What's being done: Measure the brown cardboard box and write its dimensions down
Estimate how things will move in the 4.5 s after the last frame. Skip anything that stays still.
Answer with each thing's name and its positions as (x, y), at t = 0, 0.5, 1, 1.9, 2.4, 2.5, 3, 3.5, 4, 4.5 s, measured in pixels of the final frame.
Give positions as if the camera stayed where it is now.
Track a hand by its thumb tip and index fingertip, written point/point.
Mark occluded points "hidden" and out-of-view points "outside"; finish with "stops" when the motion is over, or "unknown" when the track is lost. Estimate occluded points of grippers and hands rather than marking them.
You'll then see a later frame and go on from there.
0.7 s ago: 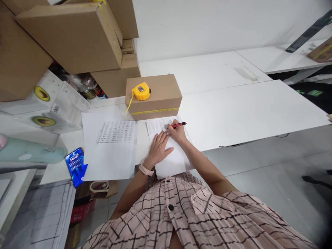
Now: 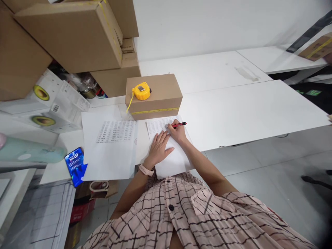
yellow tape measure: (142, 91) (142, 91) (142, 91) (142, 91) (143, 91) (142, 91) (163, 132) (145, 131) (111, 90) (116, 89)
red and black pen: (178, 125) (178, 125) (179, 124) (184, 138) (186, 138) stops
left hand: (173, 147)/(170, 135) (173, 147)/(170, 135) (173, 147)/(170, 135) (175, 148)/(172, 136) (151, 106)/(144, 92) (150, 99)/(142, 83) (169, 132)/(165, 122) (148, 131)/(145, 122) (108, 82)/(109, 85) (114, 80)/(116, 83)
right hand: (169, 125)/(173, 128) (170, 125)/(174, 127) (170, 125)/(174, 128) (185, 135)/(179, 130) (188, 135)/(180, 130) (188, 135)/(180, 130) (186, 132)/(181, 127) (182, 122)/(181, 122) (182, 77)/(182, 77) (173, 82)/(174, 86)

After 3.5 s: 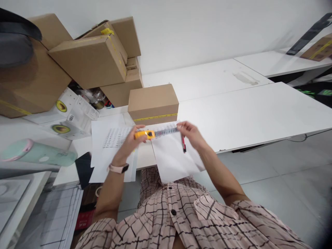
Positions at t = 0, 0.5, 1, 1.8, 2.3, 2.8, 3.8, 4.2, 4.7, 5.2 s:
yellow tape measure: (145, 135) (117, 101) (121, 100) (121, 98) (147, 138) (151, 123) (150, 124) (134, 128) (127, 116) (153, 125)
left hand: (147, 135)/(145, 127) (114, 94)/(115, 96) (119, 93)/(121, 95) (121, 93)/(121, 94) (149, 135)/(152, 130) (150, 111)/(153, 115) (148, 111)/(153, 116) (135, 122)/(132, 118) (127, 112)/(126, 108) (157, 123)/(153, 116)
right hand: (177, 126)/(178, 126) (178, 86)/(179, 86) (170, 91)/(172, 95) (170, 92)/(173, 98) (164, 83)/(166, 87) (154, 85)/(151, 83) (151, 91)/(149, 88) (166, 80)/(165, 76) (169, 92)/(172, 87) (167, 76)/(163, 82)

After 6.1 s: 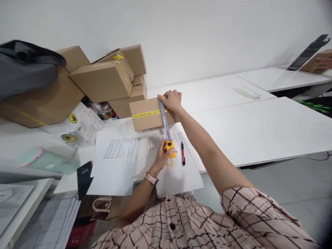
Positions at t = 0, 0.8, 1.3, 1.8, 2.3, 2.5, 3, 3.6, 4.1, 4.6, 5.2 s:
yellow tape measure: (170, 149) (155, 169) (163, 186) (163, 172) (147, 117) stops
red and black pen: (183, 154) (183, 154) (183, 154) (183, 154) (182, 156) (183, 155) (185, 155) (188, 154) (189, 153) (190, 152) (196, 150)
small brown cardboard box with yellow tape: (154, 113) (156, 123) (159, 122) stops
left hand: (174, 147)/(171, 142) (159, 173)/(153, 160) (168, 195)/(164, 174) (167, 180)/(156, 156) (149, 122)/(148, 110) (147, 126)/(147, 119) (151, 152)/(156, 149) (155, 151)/(163, 146) (161, 148)/(168, 146) (166, 146)/(174, 143) (171, 155)/(174, 146)
right hand: (158, 93)/(163, 100) (163, 116)/(167, 110) (192, 114)/(179, 110) (172, 150)/(170, 153) (184, 151)/(182, 146) (186, 151)/(182, 147) (183, 152)/(184, 151) (184, 151)/(185, 151) (185, 151)/(185, 151) (185, 151)/(185, 152) (190, 147)/(189, 144)

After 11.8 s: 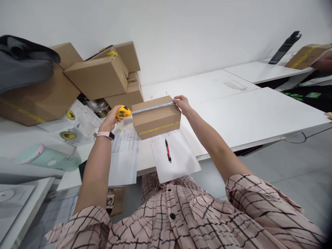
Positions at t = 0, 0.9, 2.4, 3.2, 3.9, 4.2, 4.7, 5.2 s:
yellow tape measure: (123, 113) (125, 117) (148, 150) (174, 133) (173, 133) (169, 135) (135, 136) (139, 124)
small brown cardboard box with yellow tape: (156, 117) (156, 117) (152, 113) (152, 113) (152, 113) (152, 113) (154, 113) (153, 106)
left hand: (122, 106)/(124, 110) (122, 112)/(125, 115) (149, 146)/(154, 140) (172, 122)/(174, 126) (172, 121)/(174, 126) (168, 127)/(169, 128) (136, 130)/(134, 129) (143, 119)/(140, 116)
right hand: (172, 100)/(176, 99) (170, 102)/(176, 105) (164, 93)/(169, 96) (156, 98)/(153, 98) (156, 99)/(153, 100) (158, 92)/(157, 91) (173, 104)/(172, 101) (162, 87)/(160, 91)

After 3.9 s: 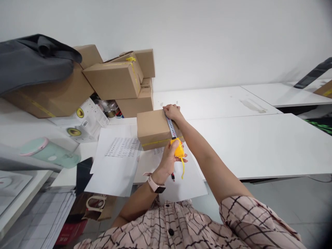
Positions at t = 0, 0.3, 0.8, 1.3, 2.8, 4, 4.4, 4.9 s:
yellow tape measure: (177, 147) (173, 150) (138, 145) (144, 134) (170, 154) (163, 187) (149, 156) (153, 122)
red and black pen: (173, 176) (173, 176) (173, 176) (173, 176) (173, 176) (173, 176) (171, 165) (176, 170)
small brown cardboard box with yellow tape: (159, 129) (159, 129) (162, 128) (162, 118) (160, 115) (164, 128) stops
left hand: (179, 140)/(181, 143) (175, 146)/(175, 145) (140, 141)/(138, 138) (149, 132)/(147, 127) (173, 154)/(171, 147) (168, 200)/(163, 169) (155, 164)/(147, 145) (156, 125)/(152, 115)
right hand: (165, 109)/(163, 109) (170, 102)/(168, 101) (183, 119)/(182, 115) (174, 98)/(172, 102) (168, 96)/(171, 103) (184, 150)/(181, 157) (167, 162)/(170, 157) (177, 164)/(172, 163)

